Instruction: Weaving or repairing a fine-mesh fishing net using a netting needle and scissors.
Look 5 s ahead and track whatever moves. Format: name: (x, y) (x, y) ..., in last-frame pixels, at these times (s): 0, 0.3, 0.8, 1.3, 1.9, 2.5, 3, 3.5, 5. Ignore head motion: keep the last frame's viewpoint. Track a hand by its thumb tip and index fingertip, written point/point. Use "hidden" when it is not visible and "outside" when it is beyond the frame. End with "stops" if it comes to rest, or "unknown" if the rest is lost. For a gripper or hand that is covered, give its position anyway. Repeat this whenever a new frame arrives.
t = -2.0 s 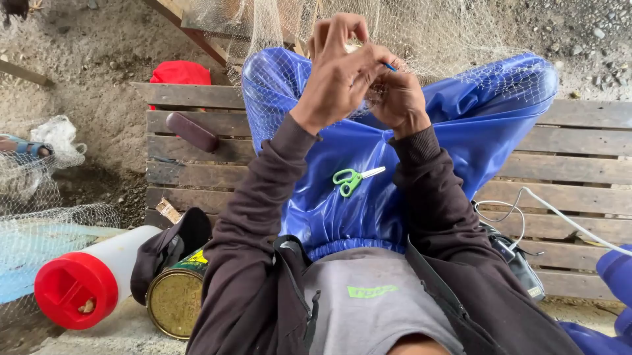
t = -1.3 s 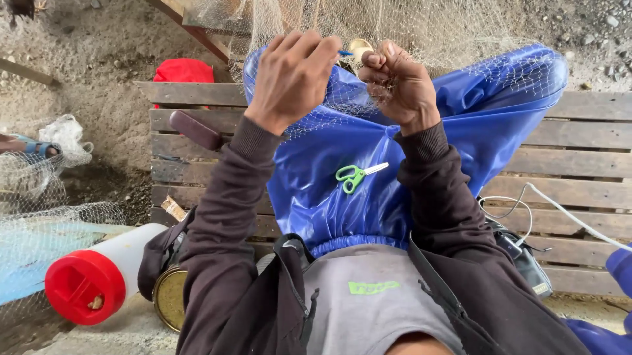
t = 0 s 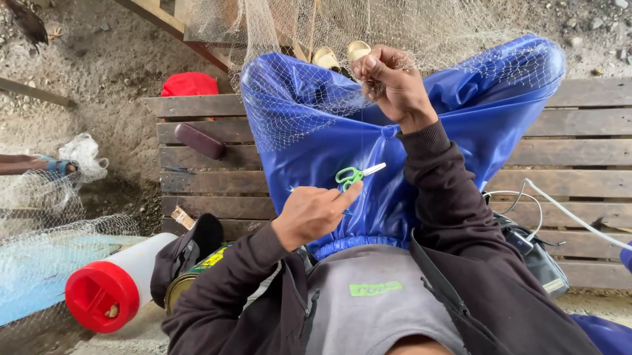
blue netting needle: (321, 200) (321, 187) (316, 183) (257, 118) (337, 60) (351, 53) (347, 47) hidden (333, 41)
white fine-mesh fishing net: (371, 59) (373, 62) (362, 66) (368, 58) (363, 57) (363, 61) (372, 39) (363, 52) (361, 59)
left hand: (336, 201)/(359, 186) (334, 195)/(352, 183) (328, 192)/(346, 181) (259, 118)/(268, 121) (334, 59)/(336, 59) (360, 57)/(366, 45) (375, 72)/(380, 57) (318, 77)/(323, 73) (334, 47)/(344, 44)
right hand: (364, 59)/(371, 74) (364, 69)/(369, 83) (360, 77)/(367, 87) (374, 62)/(380, 72) (366, 61)/(375, 73) (357, 62)/(359, 56) (376, 46)/(358, 41) (360, 51)/(368, 63) (356, 65)/(364, 69)

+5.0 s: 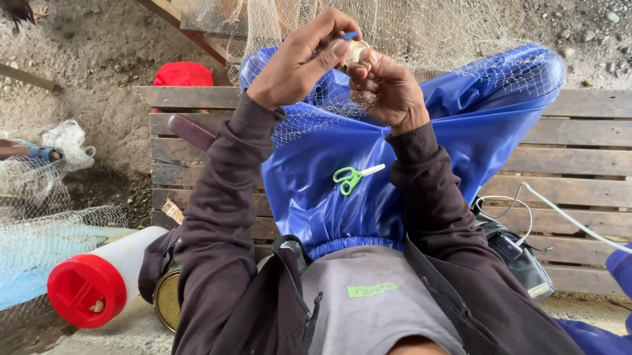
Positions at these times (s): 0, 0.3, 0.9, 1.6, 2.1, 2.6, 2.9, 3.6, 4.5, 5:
blue netting needle: (346, 37) (334, 11) (282, 4) (279, 190) (320, 184) (344, 181) (344, 143) (343, 35) (348, 97) (304, 144)
left hand: (347, 44)/(356, 41) (340, 21)/(350, 33) (317, 30)/(325, 44) (309, 189)/(327, 195) (337, 204)/(334, 201) (344, 177)/(355, 169) (322, 153)/(332, 140) (334, 43)/(338, 41) (334, 109)/(346, 99) (300, 137)/(302, 122)
right hand: (364, 63)/(372, 68) (363, 59)/(373, 65) (366, 56)/(375, 65) (372, 54)/(377, 69) (359, 82)/(370, 85) (366, 47)/(357, 44) (374, 39)/(378, 45) (381, 33)/(384, 40) (374, 37)/(380, 40) (357, 51)/(349, 48)

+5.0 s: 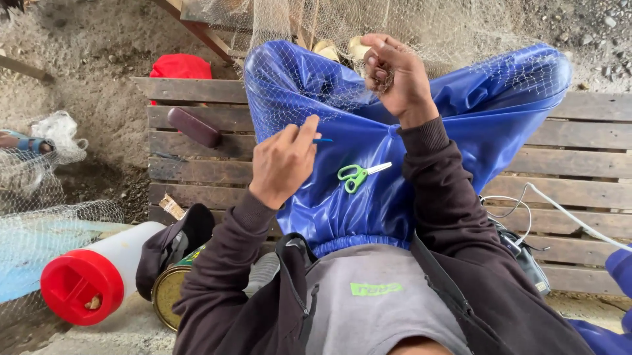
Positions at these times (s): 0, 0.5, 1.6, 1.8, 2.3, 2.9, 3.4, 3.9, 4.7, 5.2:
blue netting needle: (316, 140) (320, 131) (319, 168) (317, 170) (317, 172) (281, 131) (347, 46) (351, 41) (351, 58) (358, 92)
white fine-mesh fishing net: (375, 53) (371, 49) (366, 59) (364, 59) (366, 57) (374, 53) (376, 52) (374, 53) (378, 57) (381, 53)
left hand: (312, 133)/(315, 117) (317, 130)/(328, 111) (326, 162)/(323, 143) (331, 167)/(328, 149) (330, 170)/(327, 151) (288, 131)/(290, 135) (341, 49)/(348, 45) (349, 48)/(347, 15) (327, 50)/(336, 57) (374, 111)/(365, 68)
right hand: (374, 46)/(364, 43) (372, 34)/(375, 46) (361, 55)/(360, 65) (361, 47)/(357, 63) (367, 51)/(374, 59) (380, 43)/(383, 53) (380, 39)/(384, 53) (371, 45)/(372, 51) (371, 37)/(380, 53) (372, 36)/(374, 49)

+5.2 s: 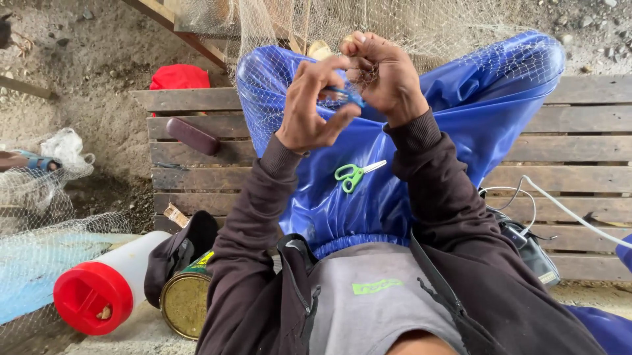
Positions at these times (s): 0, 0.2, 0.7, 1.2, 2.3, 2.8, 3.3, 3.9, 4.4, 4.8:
blue netting needle: (341, 93) (318, 81) (325, 146) (329, 185) (260, 100) (322, 65) (177, 186) (328, 55) (336, 59) (327, 62)
white fine-mesh fishing net: (365, 51) (363, 51) (365, 52) (357, 63) (363, 53) (357, 59) (366, 55) stops
left hand: (358, 111)/(347, 68) (327, 73)/(333, 65) (312, 166)/(310, 139) (322, 171)/(332, 162) (259, 105)/(269, 92) (325, 68)/(329, 48) (183, 190)/(186, 199) (323, 62)/(325, 44) (335, 65)/(340, 51) (333, 66)/(333, 61)
right hand: (355, 36)/(358, 48) (352, 43)/(360, 50) (358, 41)/(370, 56) (358, 63)/(364, 69) (367, 56)/(373, 65) (364, 54)/(371, 66) (374, 43)/(379, 57) (365, 53)/(371, 63) stops

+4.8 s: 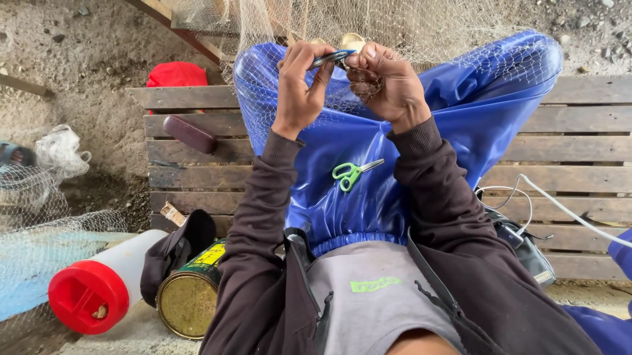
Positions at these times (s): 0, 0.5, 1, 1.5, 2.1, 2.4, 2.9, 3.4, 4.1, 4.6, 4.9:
blue netting needle: (328, 58) (361, 48) (343, 61) (343, 62) (259, 105) (308, 162) (338, 182) (338, 184) (337, 124) (336, 54) (332, 47)
left hand: (333, 62)/(334, 58) (370, 49)/(372, 41) (334, 65)/(341, 54) (343, 66)/(344, 65) (270, 112)/(291, 107) (319, 165)/(320, 139) (338, 180)/(344, 163) (338, 180)/(346, 167) (302, 72)/(315, 61) (337, 53)/(338, 56) (330, 45)/(325, 50)
right hand: (363, 50)/(369, 62) (360, 53)/(354, 53) (361, 41)/(367, 53) (360, 42)/(360, 58) (364, 39)/(370, 52) (359, 44)/(370, 56) (351, 60)/(359, 72) (354, 73)/(363, 76) (363, 54)/(370, 65) (354, 66)/(356, 67) (358, 58)/(358, 57)

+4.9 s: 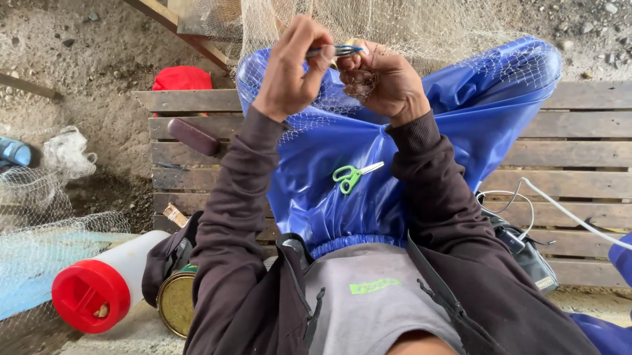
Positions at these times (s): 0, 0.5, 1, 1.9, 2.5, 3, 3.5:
blue netting needle: (333, 50) (339, 53) (345, 48) (353, 66) (343, 56) (353, 154) hidden
left hand: (331, 48)/(327, 53) (337, 47)/(331, 55) (356, 56)/(357, 44) (369, 90)/(376, 89) (357, 89)/(366, 90) (372, 163)/(384, 167) (290, 63)/(300, 58)
right hand: (359, 61)/(359, 60) (364, 60)/(348, 52) (363, 58)/(342, 50) (351, 56)/(359, 63) (352, 47)/(358, 58) (361, 40)/(365, 52) (358, 41)/(360, 57)

